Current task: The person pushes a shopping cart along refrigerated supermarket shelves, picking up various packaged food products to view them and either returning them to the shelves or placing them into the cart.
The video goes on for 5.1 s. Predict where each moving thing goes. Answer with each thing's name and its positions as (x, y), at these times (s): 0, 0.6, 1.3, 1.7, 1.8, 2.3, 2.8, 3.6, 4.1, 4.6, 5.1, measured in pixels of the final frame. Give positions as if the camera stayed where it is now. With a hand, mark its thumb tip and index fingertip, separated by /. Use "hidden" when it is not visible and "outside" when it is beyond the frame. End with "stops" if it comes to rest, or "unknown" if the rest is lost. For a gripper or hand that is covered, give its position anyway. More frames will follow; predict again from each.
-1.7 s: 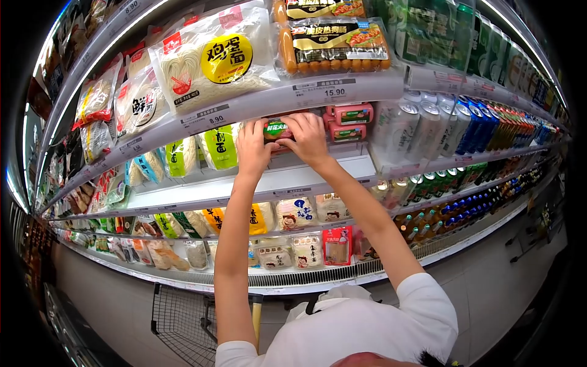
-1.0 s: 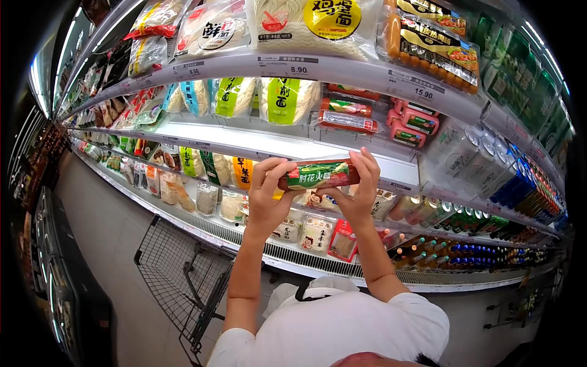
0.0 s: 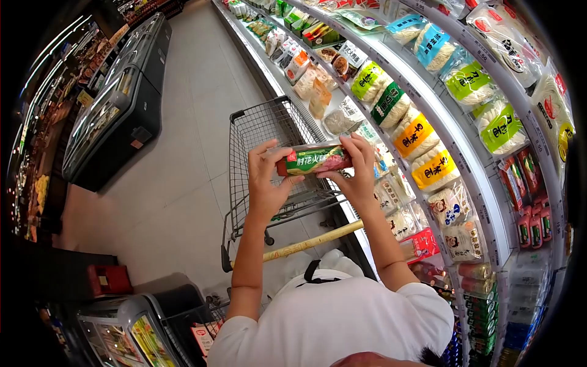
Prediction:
ham sausage with green and red label: (315, 160) (286, 176) (297, 187) stops
left hand: (302, 177)/(290, 151) (260, 187)/(251, 173) (262, 197)/(257, 187) (265, 197)/(260, 188) (267, 198)/(263, 189) (342, 196)/(346, 179) (443, 242)/(459, 236) (449, 251)/(465, 247) (456, 241)/(461, 222) (474, 235)/(474, 223) (464, 241)/(467, 239)
right hand: (322, 174)/(340, 141) (296, 182)/(296, 166) (303, 186)/(304, 179) (300, 180)/(300, 176) (296, 175)/(295, 170) (348, 196)/(349, 185) (445, 241)/(447, 236) (452, 250)/(454, 246) (457, 254)/(467, 254) (470, 253)/(481, 264) (461, 259)/(472, 271)

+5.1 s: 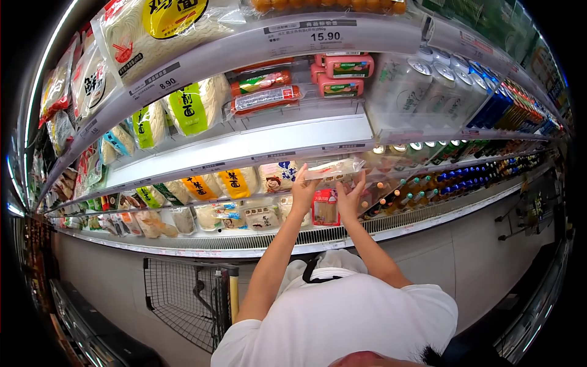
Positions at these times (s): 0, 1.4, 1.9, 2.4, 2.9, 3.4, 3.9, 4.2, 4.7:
clear noodle bag with cartoon woman: (332, 170) (201, 311) (186, 340) (177, 334) (153, 327) (191, 322) (206, 319) (196, 324) (196, 324)
left hand: (317, 176)/(317, 169) (179, 337)/(180, 321) (188, 354)/(182, 345) (178, 345)/(175, 337) (183, 363)/(182, 362) unknown
right hand: (338, 184)/(362, 170) (197, 306)/(200, 298) (153, 335)/(144, 308) (151, 329)/(149, 322) (148, 324)/(147, 321) (189, 317)/(188, 315) (212, 318)/(212, 316) (194, 321)/(191, 318) (211, 313)/(215, 307)

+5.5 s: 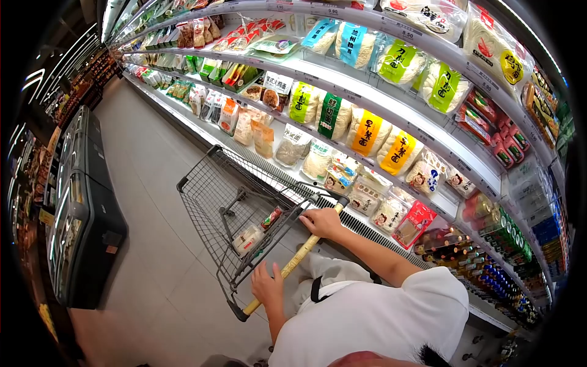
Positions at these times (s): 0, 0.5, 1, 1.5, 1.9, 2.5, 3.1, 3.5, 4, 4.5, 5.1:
white Korean spicy noodle packet: (275, 92) (275, 92) (275, 92) (275, 92) (275, 92) (275, 92) (275, 92) (272, 91) (270, 91) (254, 92) (216, 99)
wire shopping cart with yellow handle: (243, 216) (230, 204) (216, 189) (203, 177) (192, 169) (181, 160) (180, 157) stops
left hand: (275, 266)/(265, 264) (249, 244)/(240, 242) (221, 219)/(215, 218) (197, 201)/(191, 201) (182, 187)/(177, 188) (164, 171)/(161, 172) (159, 166)/(156, 165) (168, 143)/(166, 137) (194, 132)/(195, 126) (213, 125)/(214, 120) (206, 111)/(207, 109)
right hand: (302, 219)/(306, 218) (275, 199)/(279, 199) (247, 179)/(253, 181) (222, 167)/(228, 169) (204, 156)/(211, 158) (184, 147)/(191, 148) (257, 110)/(269, 109) (271, 98)/(289, 99) (275, 94)/(281, 99) (266, 96)/(267, 100) (239, 100)/(238, 103)

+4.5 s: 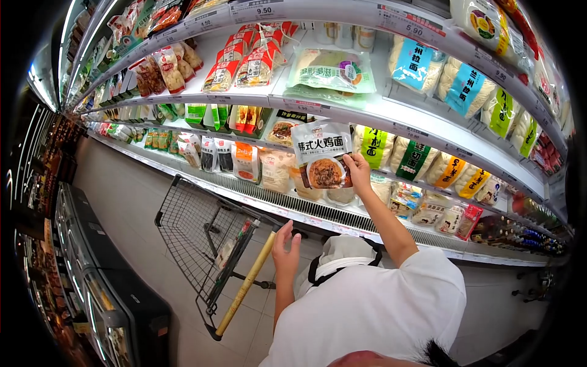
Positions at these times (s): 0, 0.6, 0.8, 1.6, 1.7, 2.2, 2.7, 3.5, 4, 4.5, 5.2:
white Korean spicy noodle packet: (323, 155) (298, 202) (293, 206) (273, 198) (266, 202) (230, 231) (199, 248) (203, 227) (233, 232) (238, 230) (238, 230)
left hand: (298, 235)/(290, 223) (296, 234)/(284, 222) (291, 236)/(278, 226) (273, 227)/(262, 221) (269, 231)/(258, 226) (233, 258)/(226, 254) (202, 271)/(196, 264) (197, 287)/(192, 285) (200, 272)/(197, 269) (214, 255)/(211, 249) (237, 242)/(236, 232)
right hand: (343, 158)/(344, 162) (335, 192)/(333, 198) (329, 195)/(328, 200) (303, 185)/(298, 188) (295, 187)/(290, 189) (243, 207)/(239, 208) (194, 224)/(195, 220) (205, 224)/(205, 221) (237, 226)/(238, 225) (215, 231)/(212, 227) (288, 202)/(287, 193)

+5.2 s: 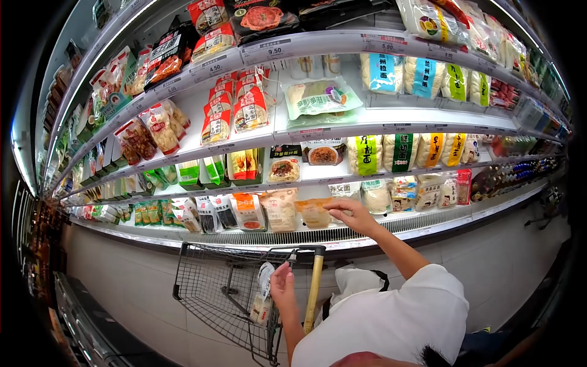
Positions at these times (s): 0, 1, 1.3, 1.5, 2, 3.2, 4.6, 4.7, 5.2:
left hand: (290, 273)/(285, 265) (318, 119)/(299, 104) (317, 117)/(296, 98) (312, 118)/(294, 100) (301, 115)/(291, 102) (313, 155)/(302, 136) (316, 256)/(305, 251) stops
right hand: (331, 213)/(326, 207) (330, 62)/(333, 55) (320, 44)/(324, 41) (318, 43)/(322, 40) (317, 57)/(321, 54) (315, 121)/(313, 100) (298, 250)/(293, 250) stops

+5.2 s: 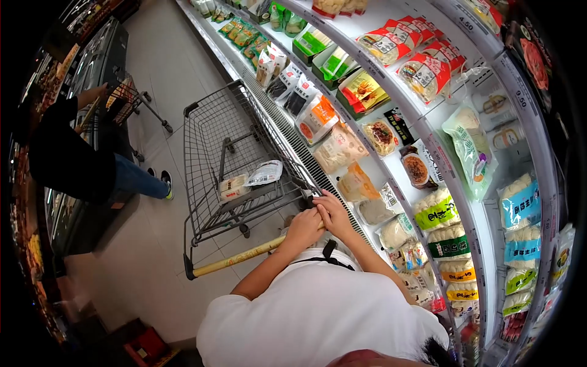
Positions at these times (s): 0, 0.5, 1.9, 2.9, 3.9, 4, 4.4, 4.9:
pale green pack of multicolored noodles: (471, 147) (471, 147) (467, 159) (368, 206) (262, 172) (254, 162) (256, 166) (257, 170)
left hand: (325, 228)/(323, 215) (327, 228)/(326, 216) (447, 153)/(445, 136) (346, 228)/(340, 197) (210, 233)/(207, 221) (203, 233)/(198, 223) (202, 237)/(196, 229) (206, 235)/(203, 227)
right hand: (319, 207)/(316, 203) (322, 208)/(318, 203) (480, 203)/(484, 194) (403, 222)/(400, 207) (264, 166)/(264, 168) (258, 153)/(258, 154) (256, 159)/(258, 159) (261, 182)/(261, 181)

